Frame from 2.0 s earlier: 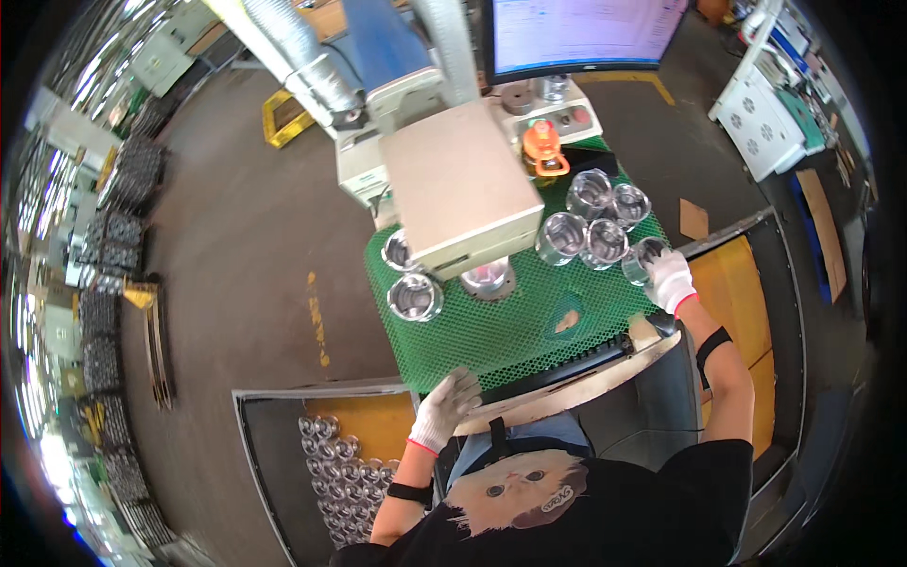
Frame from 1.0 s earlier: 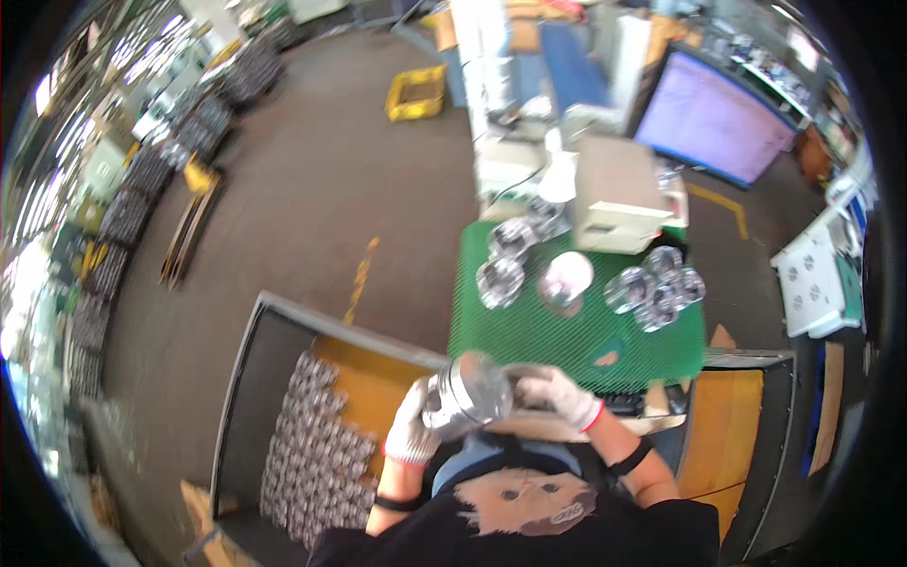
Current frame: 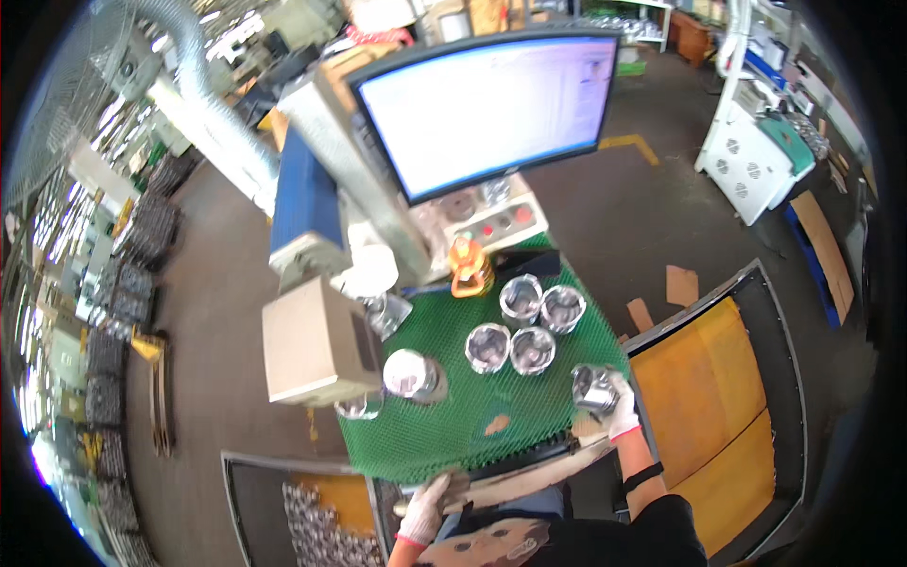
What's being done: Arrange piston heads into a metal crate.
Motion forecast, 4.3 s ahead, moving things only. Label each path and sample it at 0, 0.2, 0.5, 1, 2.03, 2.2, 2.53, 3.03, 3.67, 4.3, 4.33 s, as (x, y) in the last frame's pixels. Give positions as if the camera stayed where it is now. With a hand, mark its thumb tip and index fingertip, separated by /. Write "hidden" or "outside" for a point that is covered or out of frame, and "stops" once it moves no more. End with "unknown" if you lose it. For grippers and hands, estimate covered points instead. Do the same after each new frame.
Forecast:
shiny aluminium piston head: (595, 388) (604, 384) (605, 381) (418, 488) (364, 507) (370, 510) (441, 476) (536, 471) (445, 359) (421, 365) (423, 364)
shiny aluminium piston head: (410, 374) (410, 374) (410, 374) (410, 374) (410, 374) (410, 374) (410, 374) (405, 373) (352, 450) (357, 545) (358, 536)
left hand: (444, 477)/(456, 470) (462, 476)/(467, 464) (445, 499)/(440, 479) (365, 506)/(387, 493) (324, 499)/(357, 487) (344, 490)/(376, 481) (348, 478)/(378, 476) (423, 385)/(402, 351) (349, 457)/(338, 429) (348, 539)/(354, 530) (349, 531)/(355, 522)
right hand: (615, 374)/(605, 369) (625, 366)/(609, 361) (621, 365)/(607, 362) (416, 476)/(414, 469) (378, 529)/(371, 487) (365, 538)/(348, 485) (437, 460)/(433, 451) (544, 450)/(540, 447) (437, 380)/(438, 348) (403, 365)/(404, 339) (402, 364)/(404, 337)

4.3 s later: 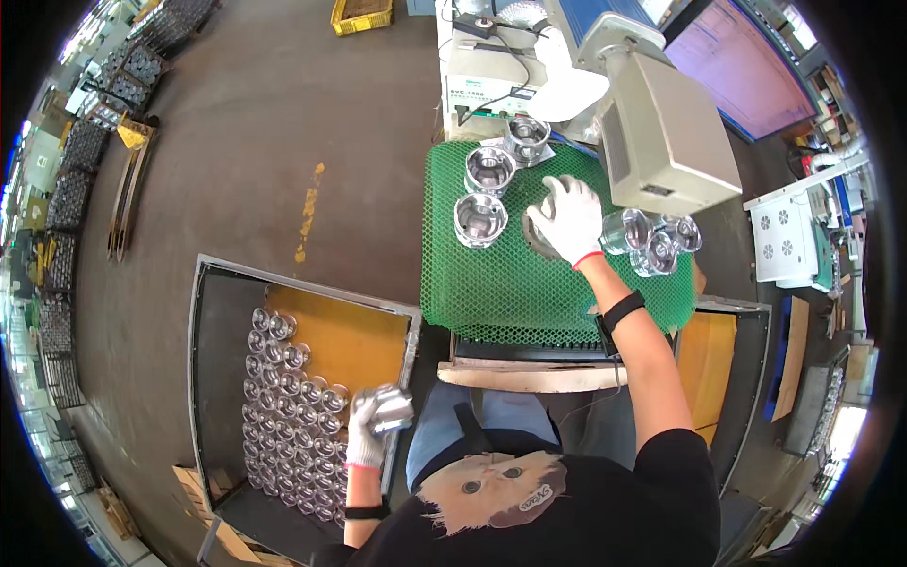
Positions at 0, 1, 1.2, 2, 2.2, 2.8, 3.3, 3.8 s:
shiny aluminium piston head: (388, 410) (482, 361) (478, 289) (467, 275) stops
shiny aluminium piston head: (655, 254) (655, 254) (655, 254) (657, 252) (648, 254) (506, 380) (465, 359) (592, 335)
left hand: (377, 402)/(377, 389) (442, 349)/(473, 343) (399, 359)/(426, 347) (505, 324)/(513, 322) (521, 327)/(525, 325) (452, 353)/(468, 347) (411, 342)/(449, 331) (561, 329)/(564, 326)
right hand: (535, 208)/(550, 181) (499, 357)/(492, 346) (497, 291)/(491, 282) (638, 259)/(650, 257) (625, 259)/(635, 261) (512, 393)/(515, 376) (498, 395)/(487, 347) (585, 338)/(588, 313)

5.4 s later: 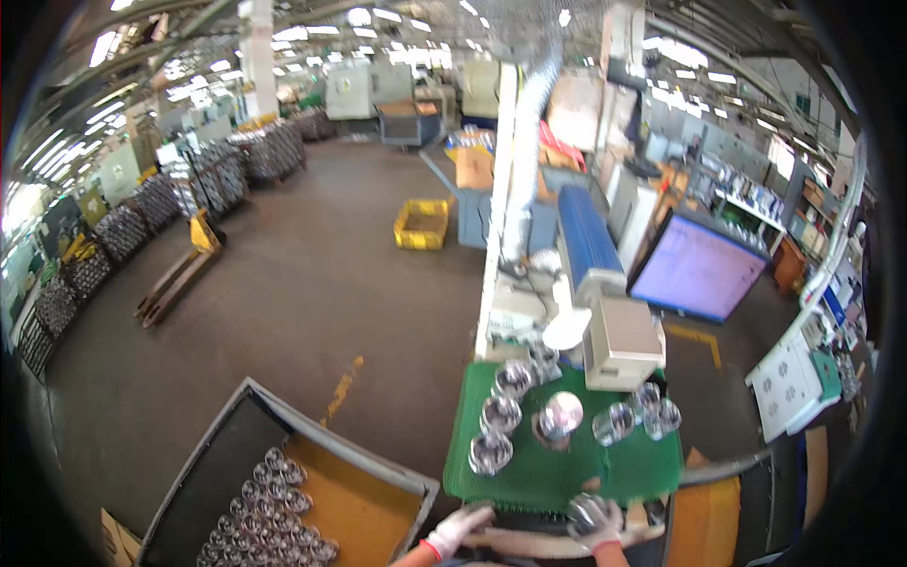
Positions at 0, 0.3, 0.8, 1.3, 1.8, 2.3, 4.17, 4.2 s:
shiny aluminium piston head: (560, 415) (560, 415) (560, 415) (560, 415) (560, 415) (543, 399) (514, 535) (518, 530)
shiny aluminium piston head: (588, 515) (491, 516) (487, 500) (581, 508) (604, 534) (590, 473) (557, 413) (557, 413)
left hand: (481, 512)/(487, 510) (461, 498)/(485, 506) (453, 475)/(485, 473) (414, 460)/(421, 466) (540, 414)/(526, 378) (557, 412)/(533, 379) (482, 530)/(490, 534) (478, 530)/(484, 532)
right hand: (607, 496)/(590, 492) (492, 515)/(501, 487) (512, 520)/(514, 468) (596, 490)/(579, 489) (623, 515)/(610, 516) (595, 463)/(599, 452) (523, 541)/(516, 537) (528, 533)/(520, 528)

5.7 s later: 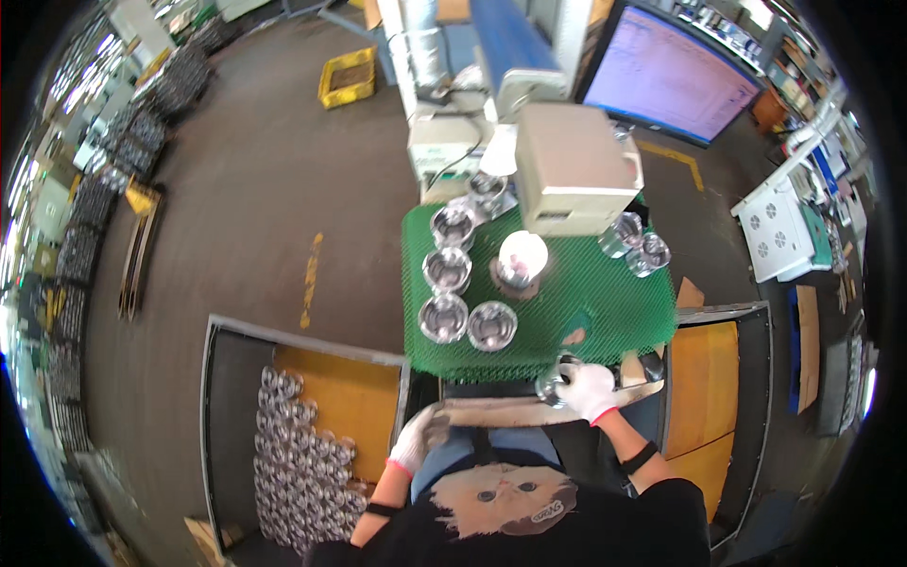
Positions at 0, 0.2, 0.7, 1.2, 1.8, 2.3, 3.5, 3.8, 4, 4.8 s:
shiny aluminium piston head: (558, 383) (475, 404) (457, 380) (610, 344) (622, 341) (627, 338) (439, 416) (456, 378) (472, 375) (572, 377)
left hand: (431, 407)/(445, 405) (447, 391)/(467, 382) (446, 390)/(461, 365) (531, 404)/(524, 382) (518, 421)/(507, 402) (485, 429)/(481, 405) (404, 385)/(466, 383) (418, 354)/(472, 347) (429, 351)/(477, 347) (362, 320)/(345, 309)
right hand: (558, 382)/(563, 376) (498, 410)/(491, 389) (510, 389)/(489, 388) (627, 329)/(608, 324) (639, 334)/(629, 327) (647, 331)/(631, 323) (511, 402)/(505, 382) (535, 381)/(533, 359) (505, 402)/(507, 345) (598, 349)/(572, 351)

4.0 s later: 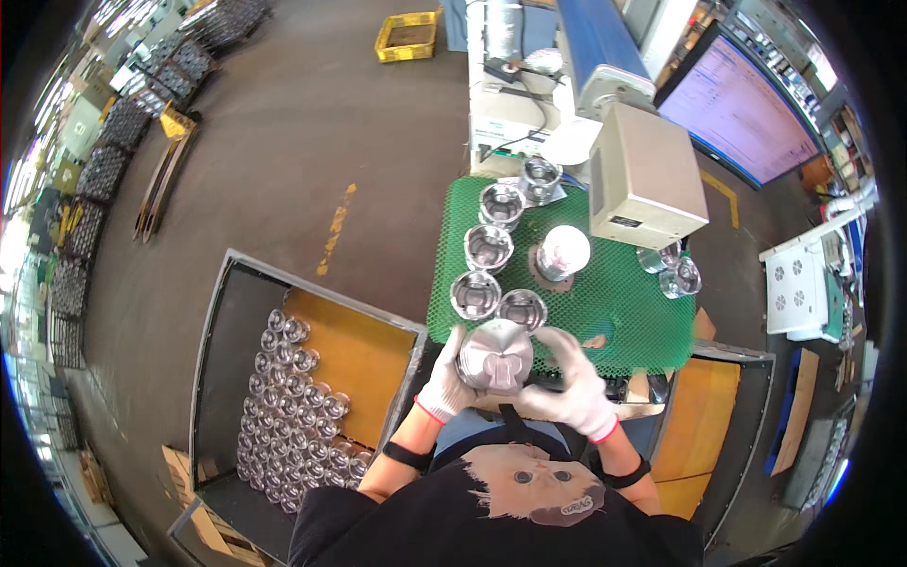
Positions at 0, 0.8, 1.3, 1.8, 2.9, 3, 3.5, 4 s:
shiny aluminium piston head: (561, 252) (561, 252) (556, 253) (403, 367) (519, 406) (526, 406) (520, 408) (490, 350)
shiny aluminium piston head: (495, 357) (588, 379) (610, 361) (560, 248) stops
left hand: (457, 324)/(505, 330) (394, 279)/(378, 265) (565, 254)/(556, 224) (399, 361)/(384, 336) (523, 426)/(522, 369) (525, 411)/(519, 364) (483, 380)/(497, 382) (463, 346)/(493, 344)
right hand: (524, 392)/(538, 335) (618, 359)/(592, 355) (633, 344)/(619, 341) (544, 264)/(567, 230) (539, 377)/(512, 377) (547, 376)/(517, 377) (536, 389)/(523, 392) (477, 373)/(480, 361)

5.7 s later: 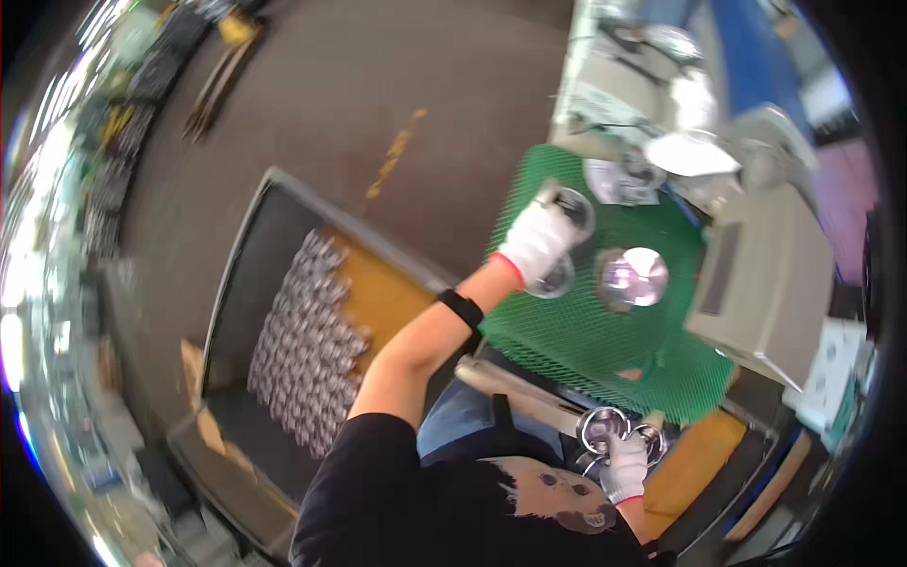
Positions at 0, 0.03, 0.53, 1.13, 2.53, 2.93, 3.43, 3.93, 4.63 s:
shiny aluminium piston head: (648, 444) (645, 438) (502, 384) (380, 326) (360, 245) (333, 215) (324, 221) (324, 221) hidden
shiny aluminium piston head: (604, 428) (599, 426) (466, 406) (374, 349) hidden hidden hidden hidden hidden
shiny aluminium piston head: (599, 466) (599, 465) (505, 447) (399, 365) hidden hidden hidden hidden hidden
pair of shiny piston heads: (558, 244) (549, 254) (332, 454) (358, 400) hidden hidden hidden hidden hidden
left hand: (552, 237)/(555, 234) (550, 243)/(551, 244) (338, 452)/(334, 445) (365, 403)/(357, 391) (360, 452)/(355, 448) (369, 455)/(364, 451) (372, 455)/(372, 451) (359, 430)/(360, 427) (532, 476)/(535, 464)
right hand: (598, 461)/(607, 439) (595, 455)/(605, 433) (501, 419)/(482, 401) (390, 351)/(384, 346) (375, 259)/(375, 263) (345, 226)/(347, 229) (353, 337)/(357, 342) (374, 468)/(371, 457) (591, 500)/(582, 492)

